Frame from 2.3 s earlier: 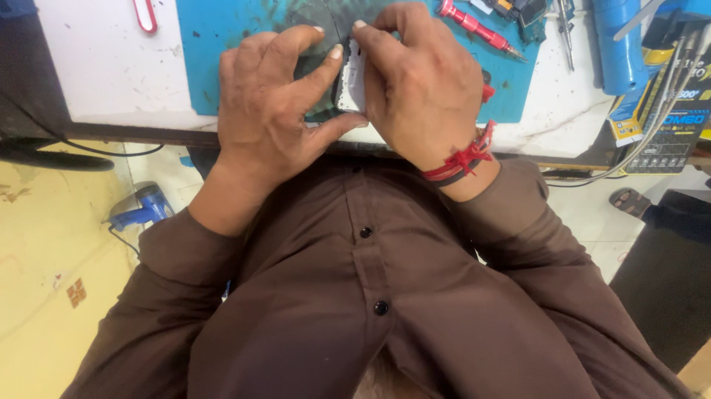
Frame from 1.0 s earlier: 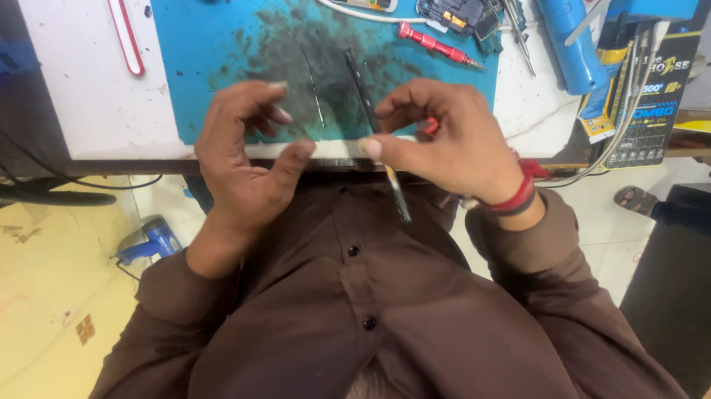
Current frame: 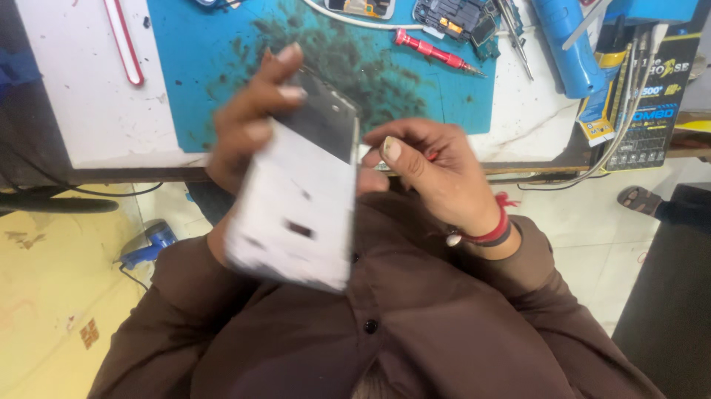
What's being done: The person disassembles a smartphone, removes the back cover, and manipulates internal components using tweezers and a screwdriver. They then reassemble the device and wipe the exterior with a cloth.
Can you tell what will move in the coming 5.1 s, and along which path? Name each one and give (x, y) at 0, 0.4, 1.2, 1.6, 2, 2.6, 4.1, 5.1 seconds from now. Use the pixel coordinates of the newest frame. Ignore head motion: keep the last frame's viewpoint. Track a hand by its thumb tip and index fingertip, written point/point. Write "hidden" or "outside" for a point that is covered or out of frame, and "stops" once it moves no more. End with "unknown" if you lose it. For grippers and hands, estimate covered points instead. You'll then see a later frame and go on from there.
smartphone frame with black and white panel: (300, 177) (379, 133) (385, 88) (380, 80) (377, 78) (373, 79) stops
red utility knife: (430, 156) (434, 81) (423, 63) (359, 55) hidden hidden hidden hidden
left hand: (383, 176)/(281, 116) (362, 165)/(373, 167) (360, 131)/(327, 81) (342, 127)/(298, 68) stops
right hand: (385, 146)/(372, 139) (387, 94)/(380, 71) (412, 72)/(416, 51) (344, 63)/(343, 33) (329, 50)/(328, 37) (330, 53)/(327, 41) (329, 56)/(326, 48) (332, 67)/(321, 61)

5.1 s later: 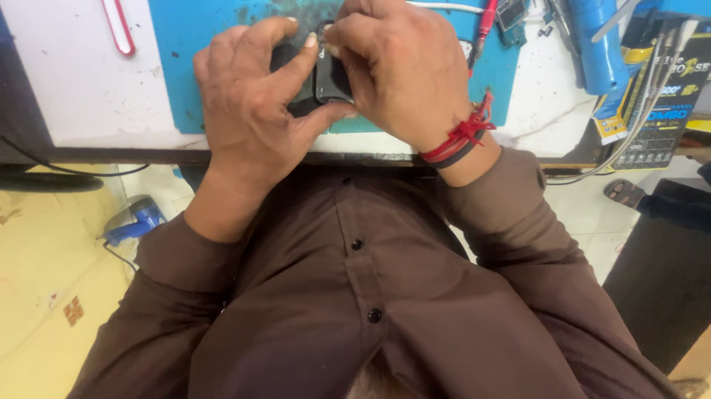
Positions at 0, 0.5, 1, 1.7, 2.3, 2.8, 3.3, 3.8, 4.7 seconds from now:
left hand: (346, 115)/(310, 52) (345, 112)/(310, 50) (341, 115)/(308, 52) (332, 103)/(310, 44) (341, 112)/(309, 49) (336, 109)/(309, 49) (338, 106)/(312, 47) (344, 109)/(312, 48) (338, 113)/(307, 41)
right hand: (346, 49)/(335, 42) (343, 37)/(339, 30) (353, 42)/(350, 39) (340, 50)/(332, 43) (344, 35)/(340, 32) (350, 40)/(338, 33) (348, 35)/(341, 31) (349, 39)/(342, 39) (346, 49)/(342, 50)

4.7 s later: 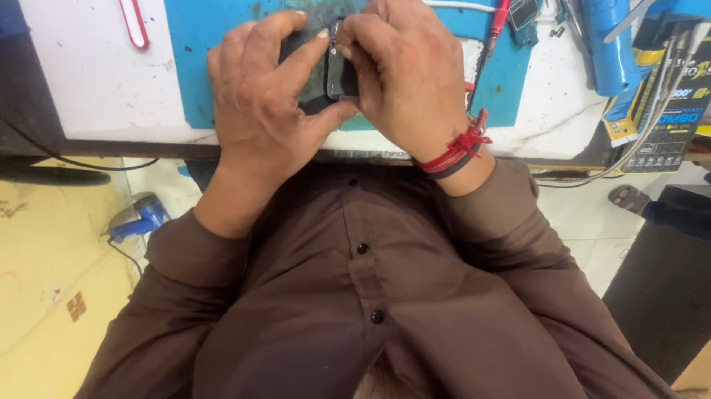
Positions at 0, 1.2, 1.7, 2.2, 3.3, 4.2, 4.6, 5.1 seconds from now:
red utility knife: (448, 81) (446, 83) (447, 97) (444, 107) (448, 110) stops
right hand: (358, 50)/(355, 51) (359, 98)/(343, 90) (357, 83)/(346, 83) (358, 81)/(347, 80) (369, 95)/(349, 74) (370, 93)/(347, 77) (356, 84)/(347, 73) (356, 86)/(344, 72)

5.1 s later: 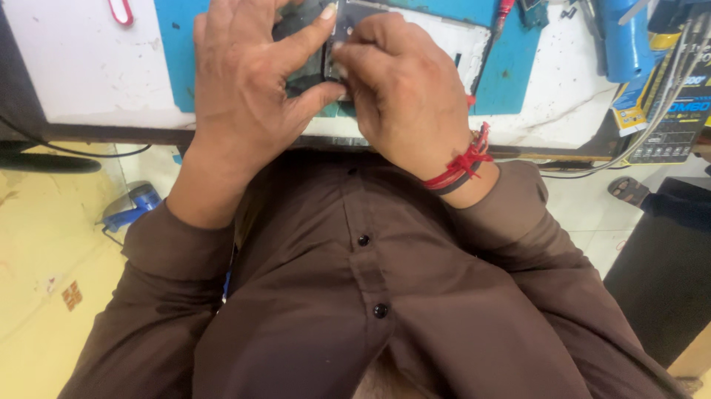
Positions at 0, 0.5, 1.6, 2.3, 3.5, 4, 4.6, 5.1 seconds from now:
red utility knife: (454, 95) (457, 88) (456, 89) (451, 100) (445, 100) (449, 97) (453, 88) (463, 64)
right hand: (354, 70)/(341, 55) (355, 66)/(341, 50) (351, 79)/(346, 68) (348, 75)/(344, 66) (351, 65)/(341, 54) (349, 67)/(344, 59) (352, 83)/(342, 77) (360, 86)/(343, 79)

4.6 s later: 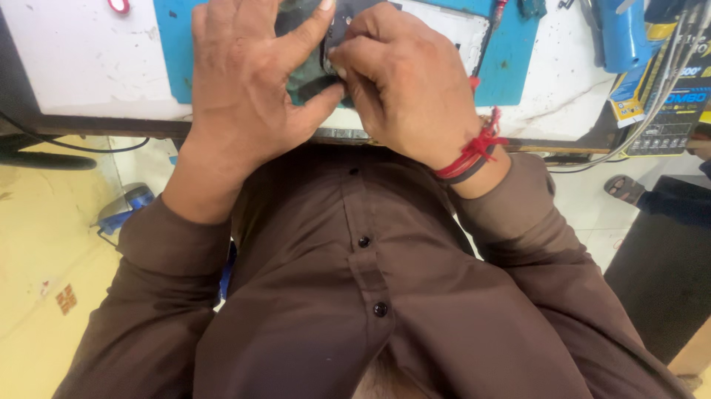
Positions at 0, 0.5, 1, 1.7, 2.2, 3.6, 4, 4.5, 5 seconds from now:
smartphone frame with black and white panel: (405, 41) (406, 39) (404, 38) (399, 38) (400, 46) (385, 106) (382, 106) (381, 107) (379, 99)
red utility knife: (457, 80) (468, 55) (477, 9) (550, 15) (603, 19) (518, 74) (503, 64) (502, 66) (485, 152)
left hand: (329, 90)/(323, 12) (331, 91)/(323, 13) (322, 88)/(323, 17) (318, 84)/(320, 16) (314, 84)/(320, 14) (331, 75)/(416, 111) (331, 78)/(416, 112) (331, 76)/(415, 106) (328, 71)/(398, 83)
right hand: (355, 75)/(345, 69) (362, 78)/(346, 71) (374, 75)/(345, 69) (365, 76)/(341, 71) (481, 97)/(451, 79) (400, 35)/(401, 19) (399, 23)/(384, 12) (391, 45)/(373, 36) (383, 161)/(350, 134)

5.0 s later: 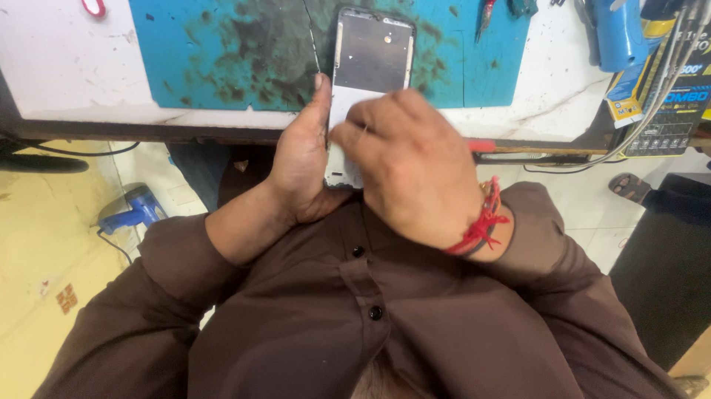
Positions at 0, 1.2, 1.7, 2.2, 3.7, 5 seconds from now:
smartphone frame with black and white panel: (368, 100) (202, 10) (277, 49) (289, 51) (325, 76) (323, 79)
red utility knife: (464, 145) (508, 36) stops
crumpled yellowish cloth: hidden hidden hidden hidden (386, 55) (423, 126)
left hand: (318, 73)/(386, 84) (327, 78)/outside (298, 62)/outside (302, 95)/(303, 21) (372, 131)/(362, 109) (351, 125)/(354, 53)
right hand: (370, 158)/(338, 133) (375, 129)/(384, 87) (586, 5)/outside outside (392, 56)/(392, 52) (428, 137)/(431, 134)

